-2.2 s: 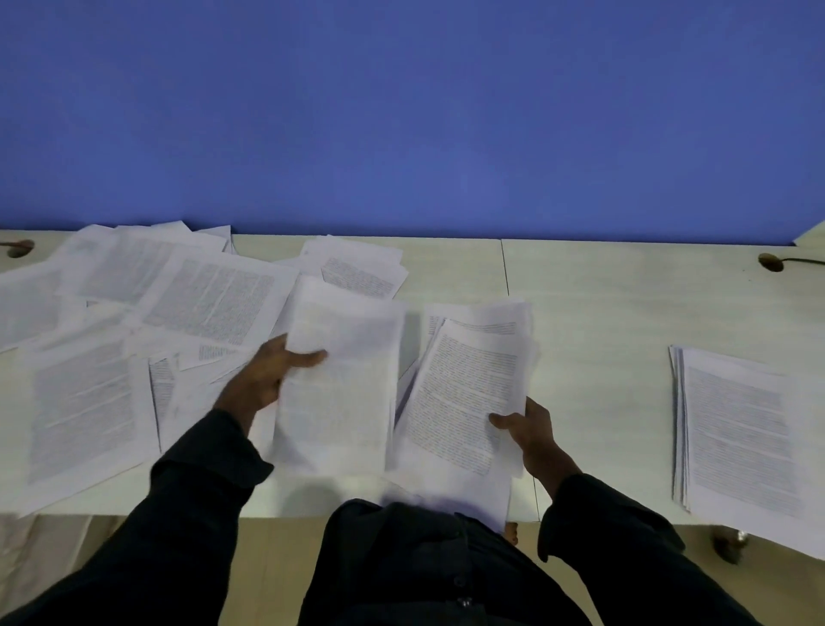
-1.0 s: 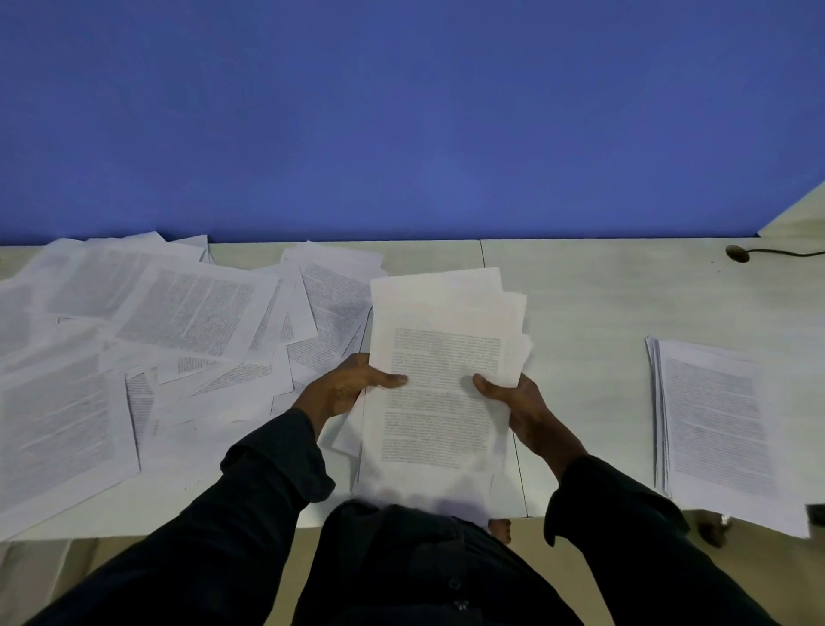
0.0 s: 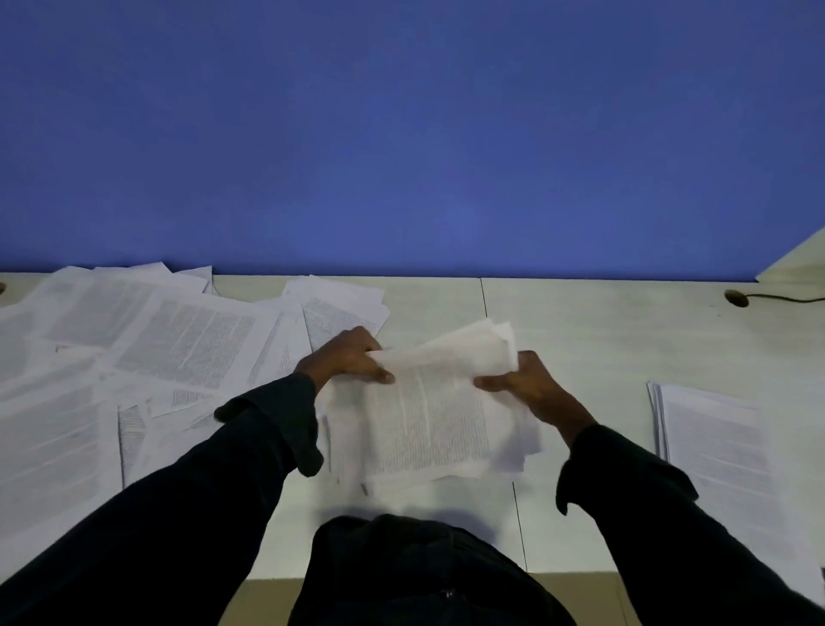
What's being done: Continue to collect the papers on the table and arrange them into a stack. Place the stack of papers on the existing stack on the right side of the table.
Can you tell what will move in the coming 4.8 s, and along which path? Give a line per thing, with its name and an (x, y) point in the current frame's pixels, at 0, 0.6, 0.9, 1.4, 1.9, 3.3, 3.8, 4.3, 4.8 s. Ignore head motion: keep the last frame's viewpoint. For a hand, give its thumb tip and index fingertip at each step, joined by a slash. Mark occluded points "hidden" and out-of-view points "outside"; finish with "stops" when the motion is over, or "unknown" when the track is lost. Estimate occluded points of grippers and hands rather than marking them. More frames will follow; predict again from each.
bunch of printed sheets: (428, 410) (429, 368) (421, 363) (437, 401) (445, 362) (746, 466) hidden hidden hidden
bunch of printed sheets: hidden hidden hidden hidden hidden (295, 345) (295, 345) (290, 335) (277, 338)
left hand: (396, 382)/(374, 372) (354, 330)/(349, 342) (406, 358)/(389, 348) (424, 368)/(426, 342) (425, 377)/(417, 355) (543, 389)/(528, 385) (260, 380)/(230, 385) (213, 345)/(170, 393) (229, 369)/(210, 367)
right hand: (477, 384)/(481, 373) (486, 381)/(491, 368) (454, 404)/(458, 385) (457, 345)/(458, 326) (461, 393)/(460, 372) (576, 381)/(578, 375) (333, 364)/(377, 360) (302, 349)/(348, 336) (288, 347)/(306, 335)

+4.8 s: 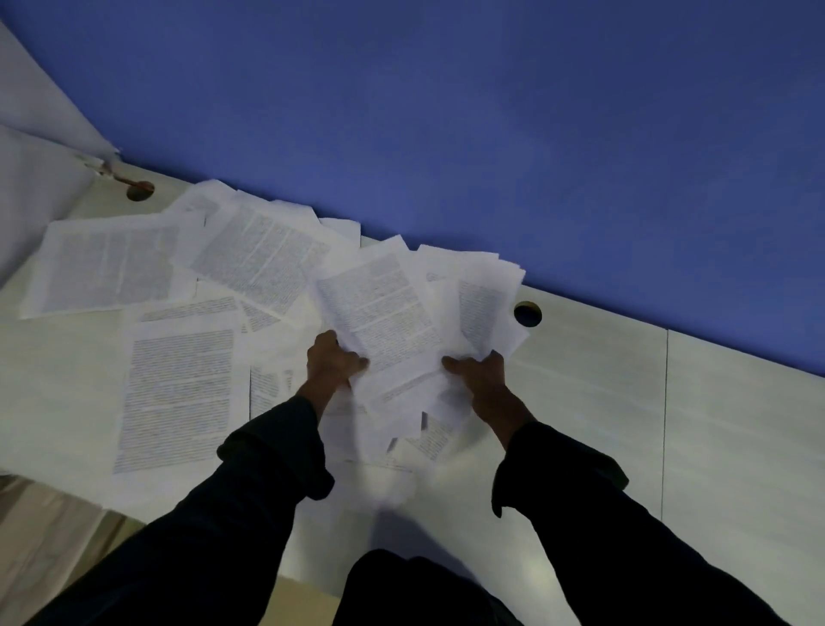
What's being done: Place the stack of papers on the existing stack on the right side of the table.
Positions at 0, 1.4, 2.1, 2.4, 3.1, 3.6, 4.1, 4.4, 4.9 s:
bunch of printed sheets: (412, 329) (509, 443) (525, 450) (516, 463) (501, 438) (568, 364) (580, 275) (589, 279) (499, 291)
left hand: (367, 362)/(345, 350) (445, 437)/(429, 433) (531, 452)/(509, 351) (533, 444)/(532, 420) (509, 410)/(524, 373) (550, 335)/(542, 321) (543, 283)/(532, 268) (550, 291)/(538, 272) (471, 318)/(462, 303)
right hand: (440, 364)/(457, 349) (592, 486)/(599, 483) (630, 491)/(650, 509) (615, 451)/(618, 466) (573, 465)/(612, 462) (642, 444)/(620, 464) (637, 434)/(631, 422) (544, 449)/(570, 410) (657, 460)/(653, 454)

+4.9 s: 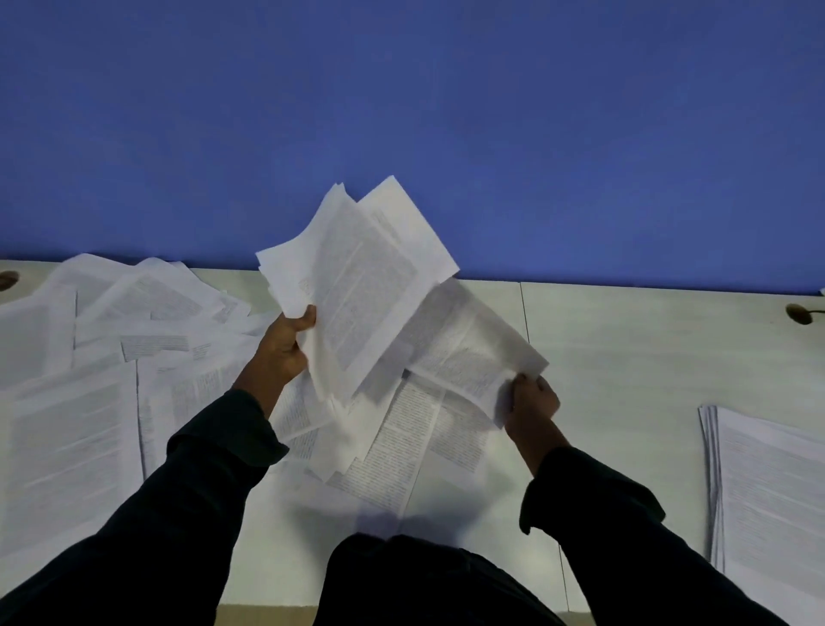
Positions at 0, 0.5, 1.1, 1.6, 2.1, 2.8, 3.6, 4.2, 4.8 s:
bunch of printed sheets: (361, 284) (433, 325) (434, 396) (426, 404) (423, 409) (440, 406) (487, 391) (493, 396) (477, 381)
left hand: (322, 308)/(320, 299) (393, 334)/(383, 335) (386, 383)/(367, 380) (386, 359)/(370, 338) (391, 346)/(375, 330) (441, 339)/(409, 312) (438, 338)/(400, 323) (477, 378)/(475, 360) (425, 373)/(428, 367)
right hand: (514, 385)/(509, 381) (476, 404)/(478, 400) (506, 409)/(505, 408) (517, 405)/(508, 398) (539, 369)/(527, 361) (452, 378)/(515, 394) (521, 382)/(534, 375) (522, 392)/(525, 373) (514, 433)/(520, 410)

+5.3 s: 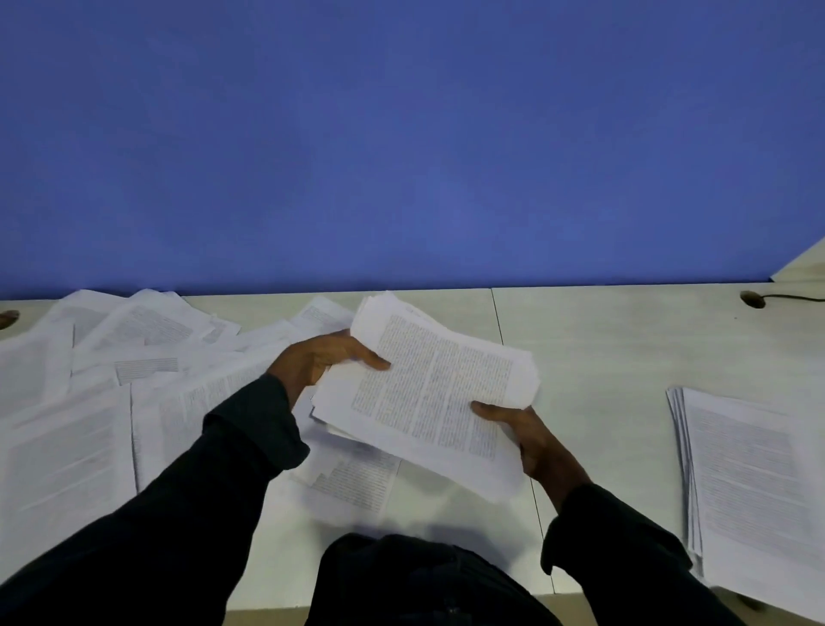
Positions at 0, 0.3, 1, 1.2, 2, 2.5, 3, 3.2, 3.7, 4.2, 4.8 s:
thick stack of printed papers: (750, 488) (750, 488) (750, 488) (750, 488) (750, 488) (750, 488) (750, 488) (750, 488) (750, 488) (750, 488) (762, 500)
bunch of printed sheets: (428, 391) (460, 363) (438, 398) (439, 399) (447, 361) (422, 344) (447, 392) (448, 386) (565, 457) (756, 500) (771, 498)
left hand: (392, 370)/(397, 353) (382, 328)/(387, 336) (427, 363)/(423, 340) (426, 362)/(424, 339) (360, 337)/(373, 333) (372, 365)/(368, 350) (361, 338)/(372, 356) (421, 394)/(419, 377) (519, 442)/(520, 437) (718, 494)/(700, 494) (780, 491)/(703, 471)
right hand: (472, 414)/(468, 388) (481, 400)/(484, 382) (475, 347)/(477, 331) (468, 354)/(476, 331) (484, 406)/(483, 382) (493, 389)/(477, 386) (474, 402)/(470, 370) (467, 393)/(467, 373) (602, 483)/(605, 476) outside (797, 535)/outside

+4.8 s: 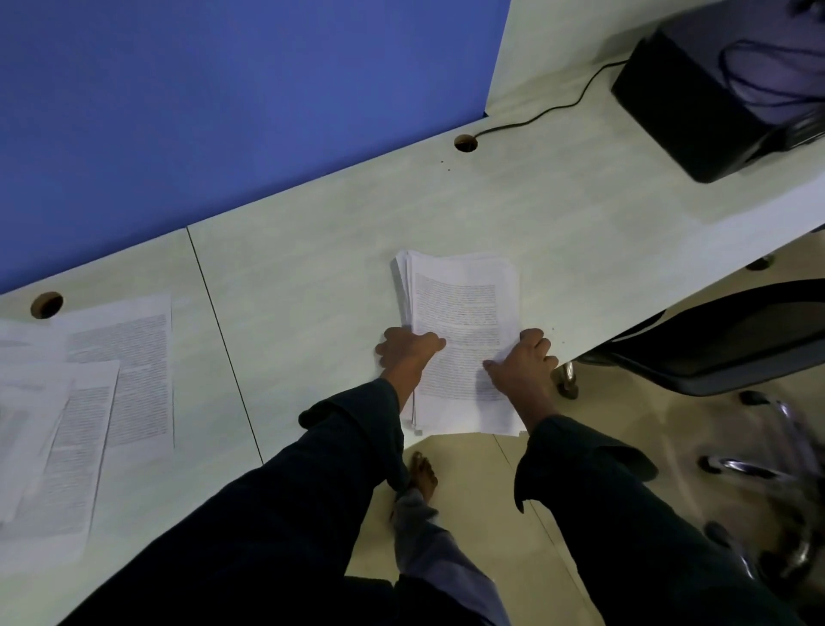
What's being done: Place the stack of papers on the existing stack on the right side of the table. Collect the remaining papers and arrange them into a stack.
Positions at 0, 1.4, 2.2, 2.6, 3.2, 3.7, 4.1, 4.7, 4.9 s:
thick stack of printed papers: (462, 346) (244, 428) (203, 423) (205, 390) stops
bunch of printed sheets: (462, 343) (220, 437) (172, 431) hidden hidden hidden hidden hidden hidden
left hand: (452, 338)/(414, 340) (162, 468)/(164, 411) (106, 458)/(89, 416) outside outside outside outside outside outside
right hand: (485, 365)/(523, 342) (260, 434)/(272, 414) (189, 408)/(212, 372) (24, 443)/(68, 398) outside/(38, 447) outside (1, 416)/(14, 397) (49, 414)/(66, 411) (77, 410)/(66, 424)

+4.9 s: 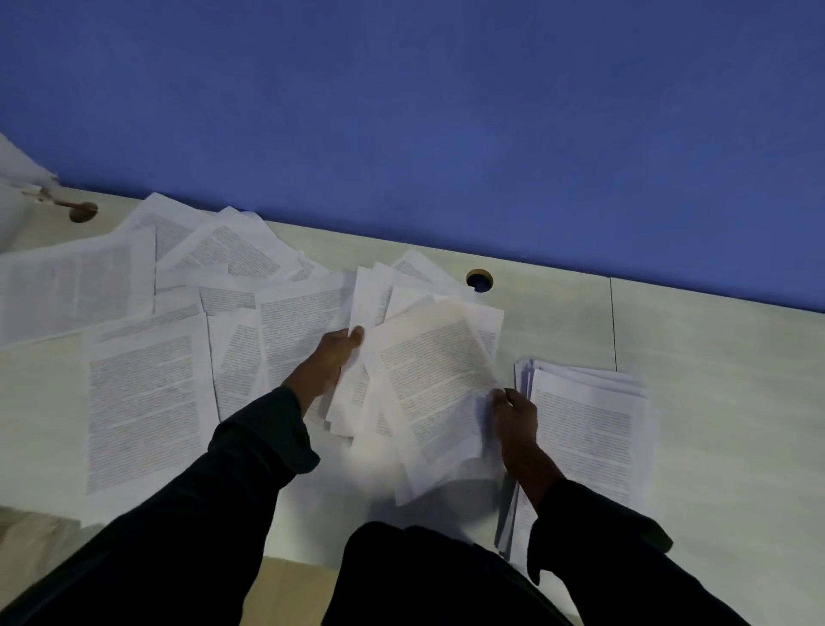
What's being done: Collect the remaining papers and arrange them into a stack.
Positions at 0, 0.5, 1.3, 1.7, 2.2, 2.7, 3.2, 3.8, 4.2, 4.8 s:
bunch of printed sheets: (425, 385) (432, 407) (428, 393) (419, 352) (413, 387) (415, 371) (469, 446) (614, 495) (609, 495) (612, 458)
left hand: (368, 327)/(366, 337) (395, 402)/(403, 388) (412, 369)/(411, 354) (398, 351)/(391, 351) (347, 349)/(359, 346) (392, 387)/(396, 366) (458, 408)/(457, 383) (567, 454)/(560, 447) (557, 441)/(536, 427) (332, 415)/(283, 408)
right hand: (494, 396)/(484, 404) (466, 386)/(474, 389) (458, 381)/(461, 381) (459, 396)/(456, 379) (474, 415)/(468, 386) (487, 395)/(484, 390) (476, 416)/(478, 379) (655, 487)/(664, 494) (639, 460)/(649, 436) (415, 406)/(453, 382)

